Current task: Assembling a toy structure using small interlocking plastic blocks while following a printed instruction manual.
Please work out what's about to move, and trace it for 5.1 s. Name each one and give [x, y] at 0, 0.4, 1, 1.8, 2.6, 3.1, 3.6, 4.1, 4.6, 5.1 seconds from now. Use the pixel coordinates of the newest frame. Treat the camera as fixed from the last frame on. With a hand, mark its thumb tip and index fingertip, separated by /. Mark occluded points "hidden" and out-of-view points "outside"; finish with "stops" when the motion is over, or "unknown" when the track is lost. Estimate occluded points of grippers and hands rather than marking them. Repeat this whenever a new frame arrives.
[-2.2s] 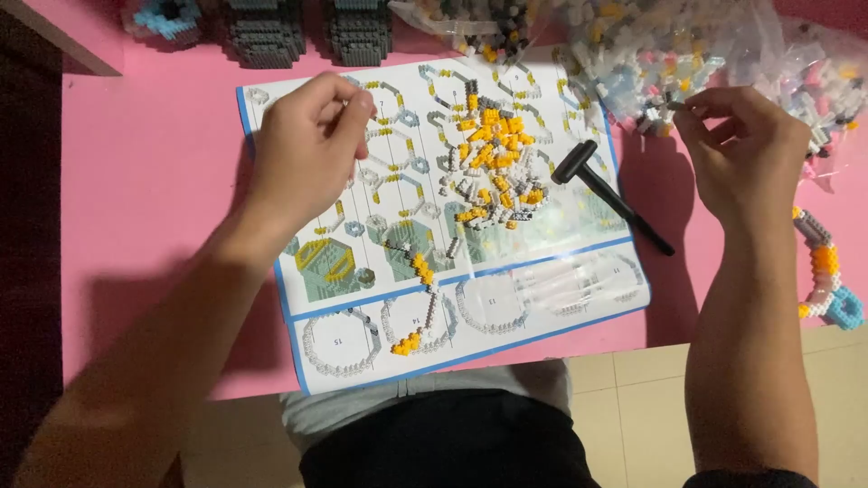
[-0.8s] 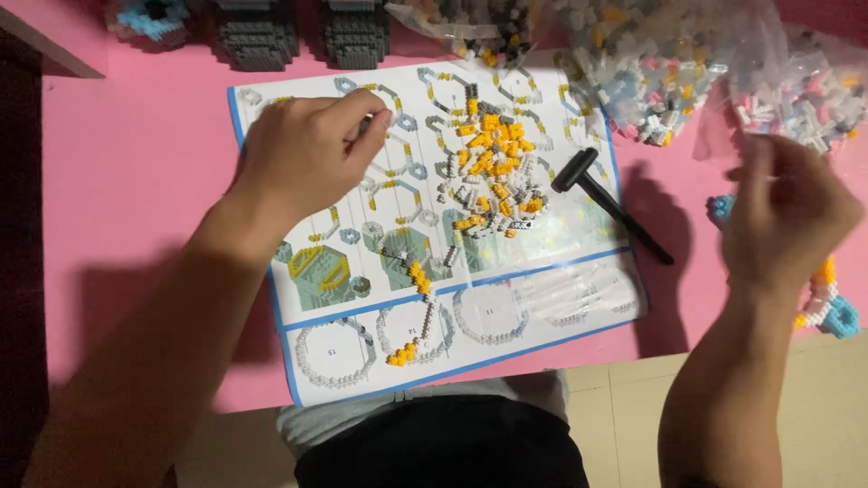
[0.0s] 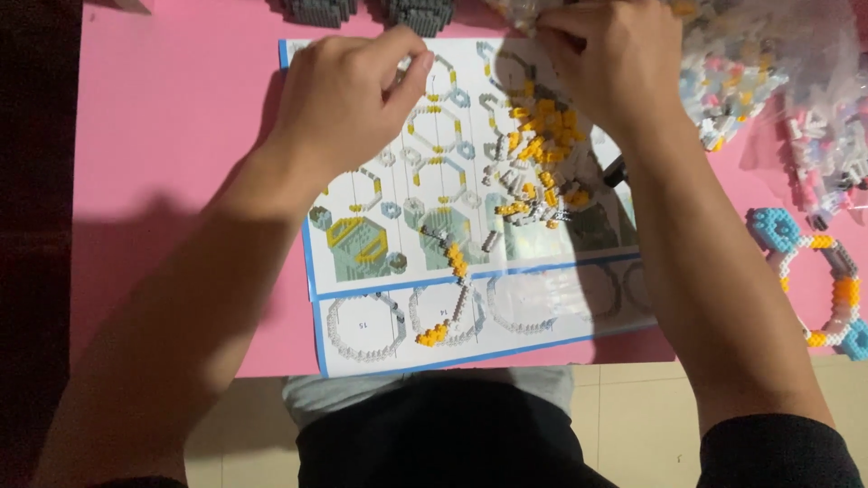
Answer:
curved yellow, white and gray block assembly: [462, 281] [462, 281] [462, 281] [462, 281] [462, 281] [462, 281] [478, 297] [495, 252] [493, 256] [490, 261]
left hand: [419, 59]/[411, 77] [394, 25]/[334, 81] outside/[283, 47] [324, 3]/[282, 40] [424, 74]/[444, 87] [434, 85]/[463, 72] unknown
right hand: [548, 25]/[545, 25] [563, 32]/[570, 37] [595, 27]/[589, 27] [525, 36]/[544, 37] [529, 57]/[538, 76] [487, 90]/[519, 127] [451, 233]/[451, 221] [472, 221]/[470, 215] [467, 215]/[467, 211] [465, 219]/[466, 216]

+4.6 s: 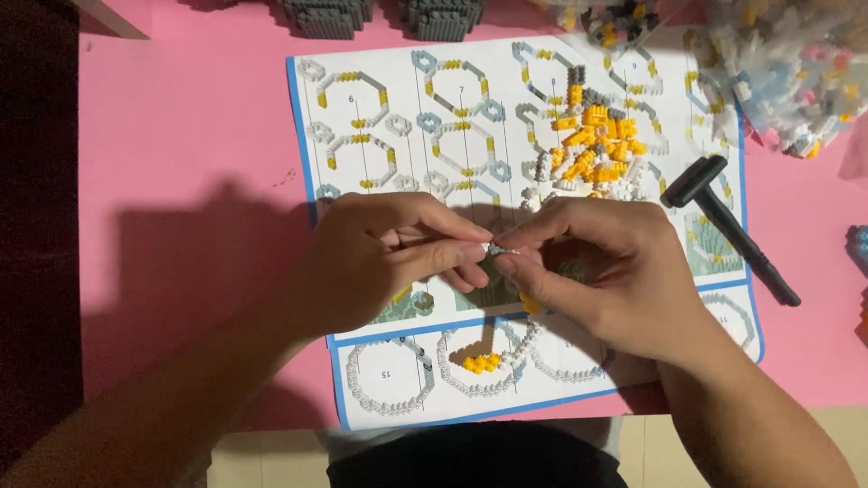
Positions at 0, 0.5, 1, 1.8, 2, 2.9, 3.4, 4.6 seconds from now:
curved yellow, white and gray block assembly: [532, 306] [528, 312] [531, 316] [525, 342] [526, 340] [533, 332] [534, 342] [550, 327]
left hand: [475, 255]/[484, 245] [477, 264]/[481, 255] [477, 268]/[480, 261] [473, 267]/[476, 269] [473, 267]/[475, 267] [471, 268]/[479, 269] [474, 275]/[484, 275] [472, 265]/[487, 244]
right hand: [500, 263]/[500, 257] [497, 268]/[498, 263] [497, 270]/[499, 264] [485, 274]/[488, 270] [485, 276]/[486, 271] [492, 280]/[497, 274] [492, 284]/[499, 282] [509, 265]/[509, 261]

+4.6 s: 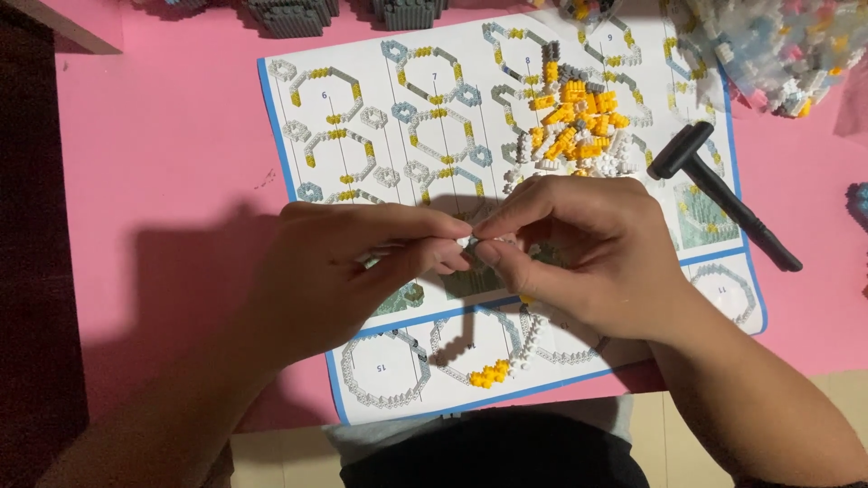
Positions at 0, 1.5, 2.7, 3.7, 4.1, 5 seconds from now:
curved yellow, white and gray block assembly: [529, 306] [552, 336] [543, 326] [511, 293] [509, 297] [518, 302]
small white block: [464, 241] [463, 262] [458, 255] [450, 235] [447, 231] [440, 238]
left hand: [444, 249]/[460, 227] [445, 268]/[459, 267] [450, 264]/[455, 262] [446, 248]/[446, 235] [437, 243]/[446, 227] [434, 249]/[444, 241]
right hand: [482, 246]/[482, 243] [480, 260]/[478, 257] [476, 260]/[474, 252] [467, 241]/[468, 232] [461, 242]/[472, 236] [456, 249]/[466, 234]

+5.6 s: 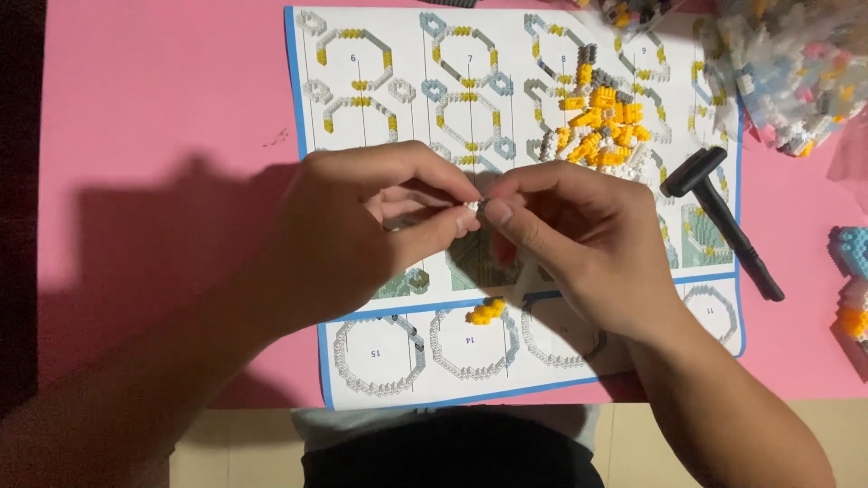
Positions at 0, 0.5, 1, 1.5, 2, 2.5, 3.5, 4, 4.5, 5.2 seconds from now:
curved yellow, white and gray block assembly: [523, 271] [528, 273] [536, 273] [543, 274] [544, 275] [546, 277] [545, 284] [539, 279] [540, 256] [518, 254]
small white block: [472, 206] [475, 205] [479, 214] [481, 216] [481, 217] [483, 217] [482, 223] [481, 213] [477, 203] [453, 218]
left hand: [476, 226]/[479, 208] [472, 220]/[483, 201] [474, 220]/[487, 205] [475, 227]/[489, 210] [474, 227]/[487, 210] [472, 231]/[489, 211] [478, 239]/[486, 219] [477, 234]/[488, 198] [471, 225]/[483, 190] [478, 217]/[477, 217]
right hand: [493, 212]/[485, 209] [505, 221]/[494, 220] [506, 222]/[499, 222] [507, 227]/[500, 228] [505, 228]/[496, 229] [503, 226]/[500, 230] [499, 230]/[499, 236] [501, 226]/[499, 231] [528, 216]/[514, 227] [532, 194]/[513, 202]

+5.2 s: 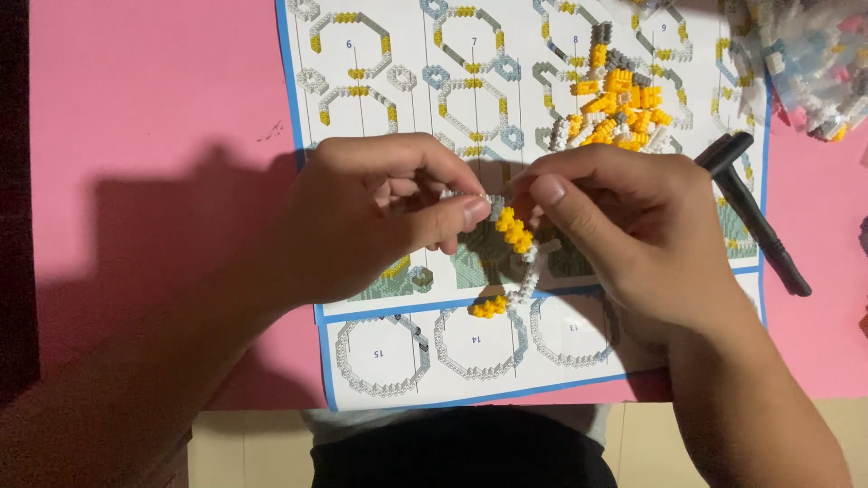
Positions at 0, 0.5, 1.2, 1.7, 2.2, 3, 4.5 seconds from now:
curved yellow, white and gray block assembly: [523, 249] [497, 284] [479, 277] stops
small white block: [456, 213] [439, 223] hidden hidden hidden hidden [416, 221]
left hand: [480, 214]/[479, 213] [362, 54]/[404, 94] [474, 343]/[457, 236] [476, 316]/[473, 246] [482, 315]/[460, 234] [482, 318]/[474, 248] [330, 299]/[330, 238]
right hand: [538, 188]/[518, 197] [482, 244]/[484, 230] [490, 429]/[476, 362] [490, 406]/[487, 339] [474, 386]/[481, 309] [466, 403]/[438, 351] [457, 399]/[421, 381]

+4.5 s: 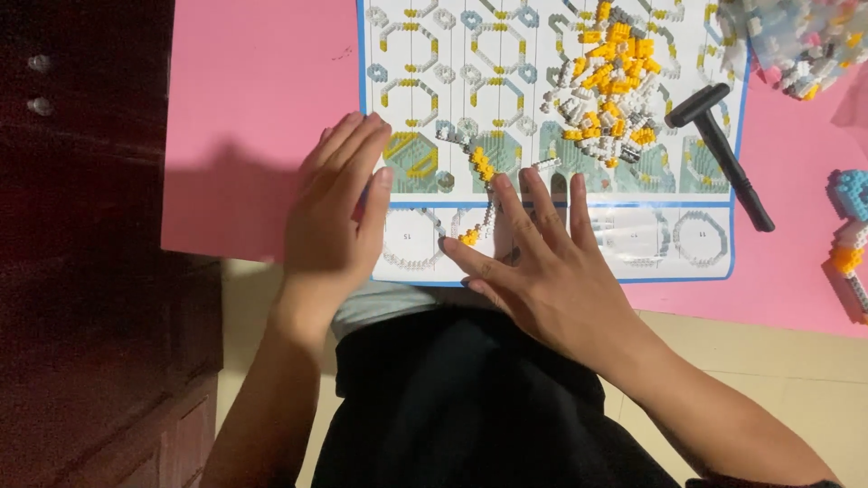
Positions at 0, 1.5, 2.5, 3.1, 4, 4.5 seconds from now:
left hand: [383, 174]/[387, 131] [396, 173]/[401, 153] stops
right hand: [468, 282]/[443, 242] [585, 207]/[607, 219] [572, 212]/[590, 222] [652, 161]/[650, 145] [710, 59]/[699, 62] [656, 32]/[645, 26]

